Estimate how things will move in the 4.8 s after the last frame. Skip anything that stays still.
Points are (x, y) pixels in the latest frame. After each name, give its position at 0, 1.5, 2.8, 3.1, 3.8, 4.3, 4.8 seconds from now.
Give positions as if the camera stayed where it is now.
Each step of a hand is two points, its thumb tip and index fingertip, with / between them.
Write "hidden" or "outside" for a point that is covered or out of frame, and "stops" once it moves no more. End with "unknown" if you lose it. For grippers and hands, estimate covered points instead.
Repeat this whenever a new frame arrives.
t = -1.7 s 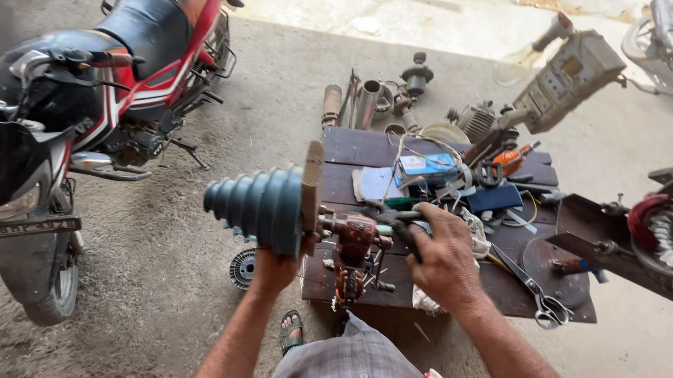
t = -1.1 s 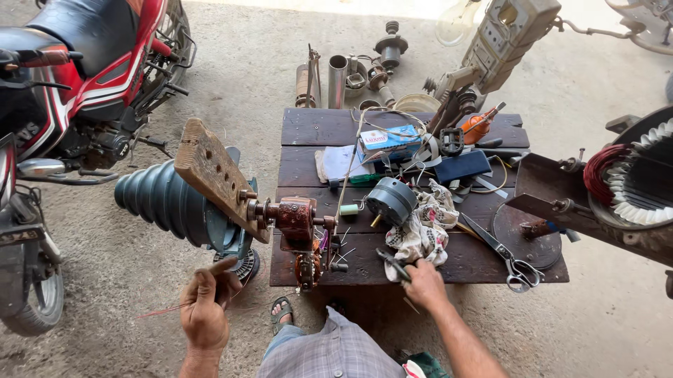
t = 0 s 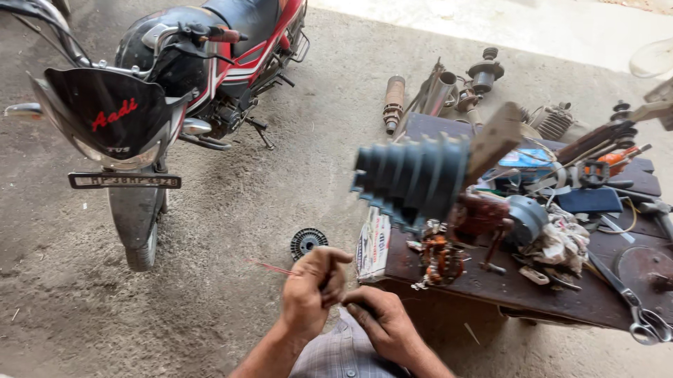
thin red copper wire: (300, 275) (377, 274) (319, 168) (306, 230) (300, 237) (307, 191) (339, 202)
left hand: (320, 249)/(350, 260) (323, 260)/(327, 270) (319, 136)/(313, 145) (313, 172)/(306, 177) (316, 186)/(312, 192) (313, 176)/(305, 185) (336, 165)/(329, 173)
right hand: (351, 308)/(347, 302) (417, 323)/(420, 307) (325, 271)/(331, 268) (323, 316)/(330, 325) (311, 295)/(319, 312) (296, 198)/(308, 208) (310, 217)/(315, 216)

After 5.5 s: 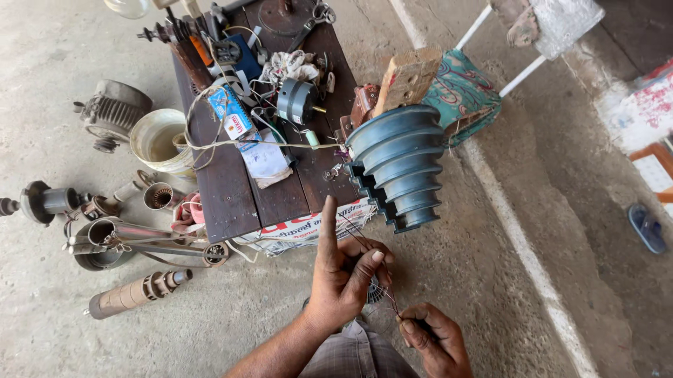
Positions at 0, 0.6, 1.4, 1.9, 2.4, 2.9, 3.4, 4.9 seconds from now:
blue stepped coil-winding former on wooden arm: (397, 158) (397, 158) (397, 158) (397, 158) (403, 165) (400, 160) (404, 153) (410, 140)
thin red copper wire: (381, 281) (390, 282) (386, 246) (384, 223) (404, 239) (411, 221) (428, 226) (428, 233)
left hand: (376, 254)/(329, 199) (378, 262)/(365, 228) (344, 216)/(362, 220) (348, 211)/(358, 217) (358, 235)/(371, 232) (368, 242)/(382, 233) (384, 221)/(417, 209) (401, 223)/(428, 205)
right hand: (409, 323)/(401, 319) (412, 305)/(402, 293) (435, 261)/(434, 255) (456, 216)/(464, 214) (439, 220)/(436, 215) (386, 220)/(422, 204) (408, 213)/(430, 205) (425, 235)/(430, 240)

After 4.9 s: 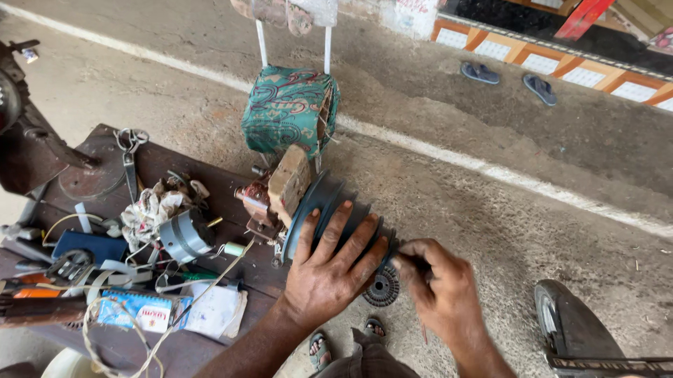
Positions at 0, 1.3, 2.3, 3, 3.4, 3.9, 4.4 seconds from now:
thin red copper wire: (397, 252) (382, 239) (381, 250) (378, 248) (381, 230) (373, 241) (363, 254)
left hand: (376, 271)/(382, 242) (371, 271)/(379, 244) (367, 268)/(376, 241) (369, 263)/(376, 236) (379, 262)/(391, 237) (368, 258)/(386, 234) (362, 255)/(379, 226)
right hand: (398, 257)/(403, 255) (393, 229)/(389, 220) (394, 242)/(391, 240) (359, 267)/(361, 247) (394, 231)/(387, 216) (376, 234)/(366, 227) (364, 248)/(363, 247)

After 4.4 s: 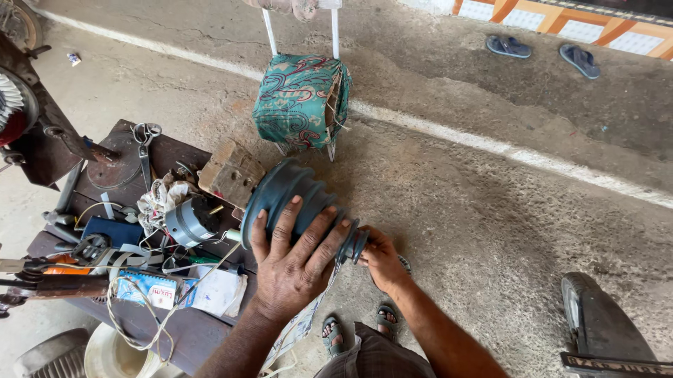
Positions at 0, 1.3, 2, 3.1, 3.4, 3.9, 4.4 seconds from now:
thin red copper wire: (353, 245) (365, 219) (382, 218) (375, 219) (349, 230) (374, 216) (367, 221)
left hand: (335, 248)/(347, 219) (214, 229)/(210, 213) (321, 144)/(320, 118) (316, 127)/(312, 112) (312, 127)/(307, 112) stops
right hand: (354, 239)/(353, 238) (386, 192)/(402, 183) (363, 237)/(359, 235) (349, 261)/(348, 277) (339, 269)/(356, 270) (351, 258)/(349, 273) (383, 181)/(390, 196)

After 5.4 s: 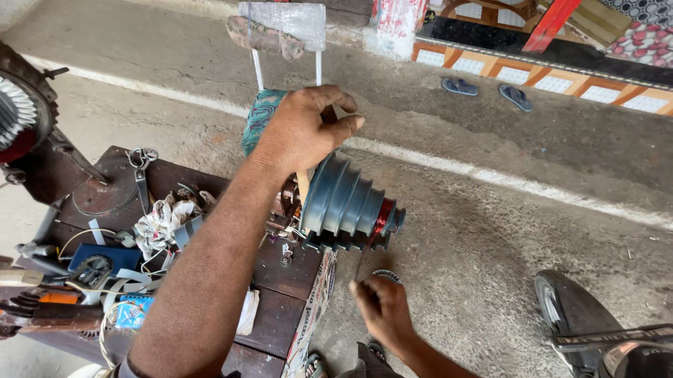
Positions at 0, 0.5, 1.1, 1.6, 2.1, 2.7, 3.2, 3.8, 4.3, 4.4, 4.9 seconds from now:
right hand: (355, 285)/(359, 299) (390, 237)/(383, 238) (395, 201)/(399, 212) (394, 203)/(405, 205) (351, 290)/(362, 296) (347, 308)/(357, 310) (366, 269)/(365, 282) (375, 251)/(374, 255) (395, 191)/(405, 201) (389, 239)/(387, 241) (408, 182)/(413, 182)

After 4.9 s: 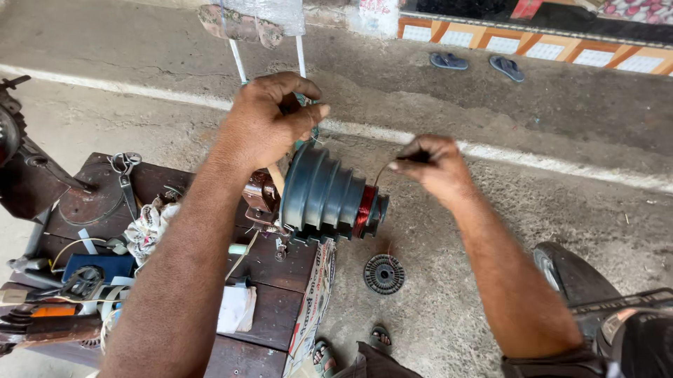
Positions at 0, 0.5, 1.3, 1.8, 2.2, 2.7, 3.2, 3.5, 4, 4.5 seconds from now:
right hand: (392, 165)/(397, 164) (341, 298)/(345, 305) (341, 296)/(347, 300) (387, 178)/(384, 183) (335, 296)/(350, 298) (347, 262)/(354, 277) (380, 216)/(376, 220) (346, 275)/(360, 277) (346, 272)/(350, 283) (373, 230)/(373, 236)

